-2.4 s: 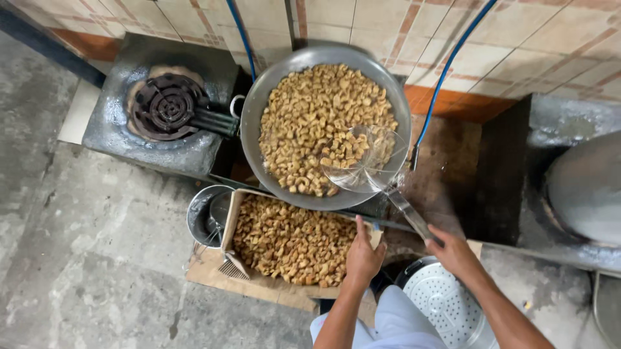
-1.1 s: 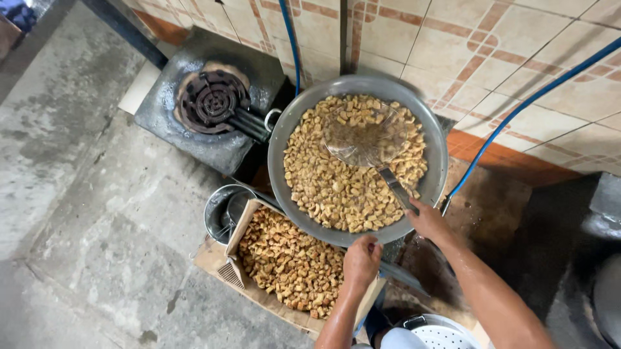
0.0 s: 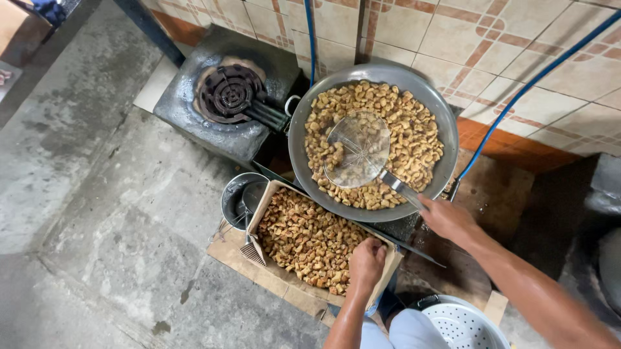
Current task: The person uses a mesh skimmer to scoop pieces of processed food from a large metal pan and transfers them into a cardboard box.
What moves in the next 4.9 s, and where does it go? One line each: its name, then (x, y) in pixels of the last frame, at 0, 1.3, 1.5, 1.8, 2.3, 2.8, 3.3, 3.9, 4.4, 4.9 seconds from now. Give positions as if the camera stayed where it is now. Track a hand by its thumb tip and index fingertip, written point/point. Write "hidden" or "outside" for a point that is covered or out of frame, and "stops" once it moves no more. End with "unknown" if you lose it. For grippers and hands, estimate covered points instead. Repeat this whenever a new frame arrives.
long-handled metal mesh skimmer: (367, 160) (418, 180) (426, 169) (420, 166) (434, 156) (452, 109) (423, 147) (408, 157) (406, 144) (430, 80)
left hand: (384, 247)/(379, 245) (419, 235)/(411, 229) (419, 235)/(411, 229) (421, 227)/(412, 218) (411, 213)/(402, 202) (420, 186)/(403, 162) (404, 215)/(395, 202) (381, 224)/(370, 205) (397, 209)/(385, 196) (409, 195)/(393, 182)
right hand: (424, 211)/(421, 194) (479, 233)/(476, 215) (497, 234)/(496, 214) (465, 223)/(467, 206) (458, 237)/(460, 232) (486, 185)/(494, 176) (434, 209)/(435, 208) (443, 247)/(445, 244) (448, 210)/(446, 207) (487, 134)/(487, 129)

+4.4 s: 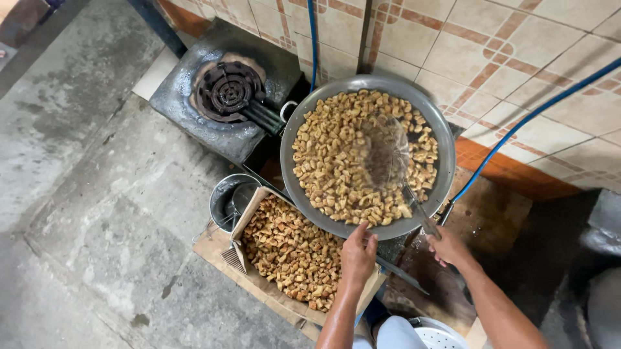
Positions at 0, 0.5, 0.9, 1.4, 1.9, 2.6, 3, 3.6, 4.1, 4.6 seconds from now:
long-handled metal mesh skimmer: (393, 167) (420, 107) (387, 147) (370, 166) (374, 141) (349, 135) (387, 154) (371, 151) (433, 124) (395, 174)
left hand: (375, 235)/(365, 221) (389, 222)/(375, 207) (388, 225)/(368, 199) (372, 234)/(352, 212) (371, 226)/(352, 209) (383, 208)/(360, 190) (378, 218)/(375, 212) (370, 227)/(368, 225) (373, 225)/(370, 221) (346, 239)/(339, 221)
right hand: (427, 237)/(426, 233) (471, 167)/(471, 162) (452, 209)/(452, 201) (449, 244)/(450, 238) (437, 193)/(440, 191) (433, 143)/(426, 132) (522, 210)/(512, 184) (435, 209)/(434, 200) (455, 231)/(464, 220) (381, 248)/(383, 246)

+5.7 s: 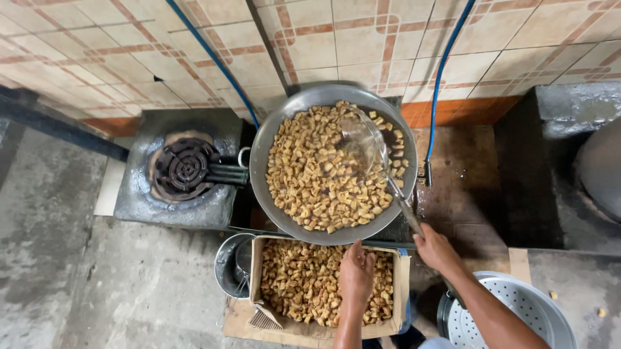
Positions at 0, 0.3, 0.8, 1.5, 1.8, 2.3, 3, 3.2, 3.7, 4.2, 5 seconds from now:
long-handled metal mesh skimmer: (372, 153) (399, 142) (349, 172) (333, 173) (358, 177) (358, 199) (291, 176) (307, 188) (329, 202) (304, 225) (287, 195)
left hand: (371, 254)/(356, 240) (365, 257)/(351, 239) (304, 261)/(300, 240) (286, 269)/(282, 249) (305, 258)/(303, 233) (277, 255)/(279, 232) (217, 240)/(224, 218) (218, 248)/(224, 226) (237, 257)/(246, 236) (229, 247)/(240, 235) (174, 239)/(191, 218)
right hand: (414, 230)/(417, 220) (418, 242)/(427, 231) (344, 248)/(346, 248) (332, 252)/(332, 256) (354, 257)/(365, 250) (309, 267)/(314, 268) (250, 265)/(252, 266) (267, 261)/(268, 260) (277, 278)/(282, 275) (235, 245)/(248, 243) (215, 224)/(217, 226)

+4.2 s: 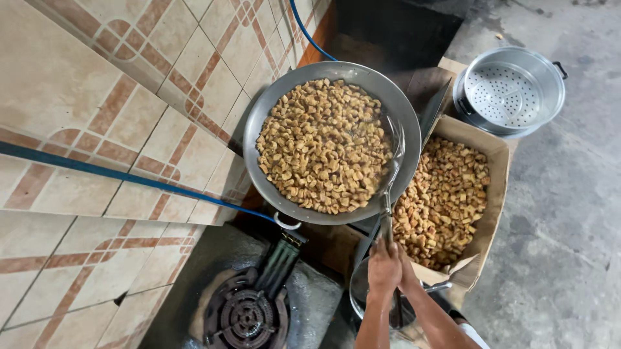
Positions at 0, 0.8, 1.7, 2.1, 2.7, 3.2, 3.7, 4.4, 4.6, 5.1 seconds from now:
long-handled metal mesh skimmer: (392, 165) (354, 175) (410, 154) (375, 193) (330, 178) (366, 182) (373, 155) (370, 170) (373, 162) (389, 149)
left hand: (393, 245)/(380, 237) (372, 292)/(345, 280) (398, 279)/(404, 271) (340, 315)/(323, 299) (327, 321)/(306, 302) (386, 288)/(369, 276) (421, 296)/(439, 293) (429, 263)/(424, 256) (455, 257)/(453, 251) (465, 227)/(436, 204)
right hand: (387, 249)/(387, 239) (352, 270)/(354, 271) (409, 250)/(401, 256) (335, 285)/(339, 279) (314, 288)/(317, 277) (375, 271)/(375, 263) (421, 273)/(425, 252) (415, 248)/(420, 224) (435, 238)/(438, 215) (472, 219)/(465, 202)

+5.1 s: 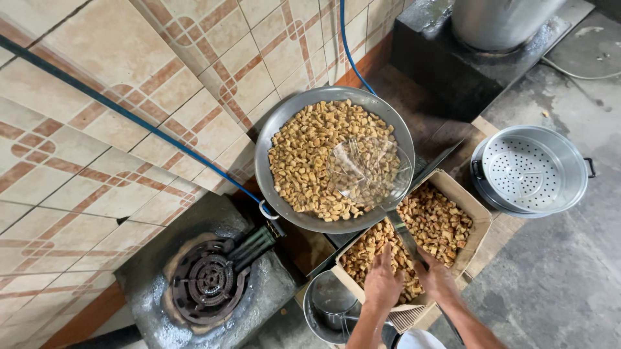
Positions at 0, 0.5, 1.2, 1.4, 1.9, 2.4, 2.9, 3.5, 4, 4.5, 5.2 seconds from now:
long-handled metal mesh skimmer: (373, 179) (390, 196) (393, 167) (396, 168) (409, 166) (407, 161) (412, 150) (414, 150) (408, 133) (400, 122) (378, 108)
left hand: (402, 268)/(384, 239) (376, 272)/(364, 248) (406, 250)/(388, 234) (421, 240)/(400, 226) (426, 233)/(407, 218) (435, 220)/(414, 207) (461, 201)/(439, 191) (456, 204)/(433, 193) (463, 178)/(443, 169) (464, 155)/(432, 148) (450, 164)/(421, 159)
right hand: (417, 265)/(419, 249) (432, 286)/(437, 267) (462, 239)/(460, 221) (471, 231)/(466, 213) (481, 229)/(477, 211) (486, 214)/(480, 197) (500, 192)/(489, 175) (496, 194)/(488, 178) (497, 167)/(486, 154) (490, 144)/(478, 134) (444, 132)/(436, 122)

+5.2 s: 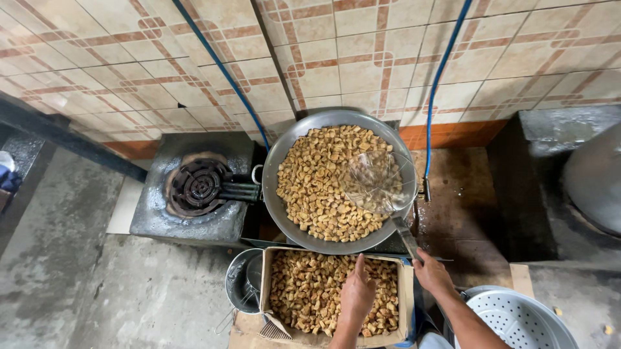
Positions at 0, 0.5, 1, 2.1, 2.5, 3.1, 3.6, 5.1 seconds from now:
long-handled metal mesh skimmer: (381, 189) (366, 158) (343, 150) (306, 172) (312, 188) (339, 209) (358, 216) (357, 155)
left hand: (371, 284)/(357, 257) (374, 248)/(360, 228) (365, 244)/(349, 220) (349, 273)/(327, 253) (348, 278)/(325, 258) (354, 281)/(330, 261) (368, 281)/(345, 259) (378, 259)/(358, 236)
right hand: (412, 257)/(418, 244) (409, 214)/(412, 204) (386, 197)/(388, 188) (367, 199)/(357, 190) (374, 219)/(366, 206) (411, 240)/(404, 224) (436, 245)/(425, 229) (401, 202)/(402, 192)

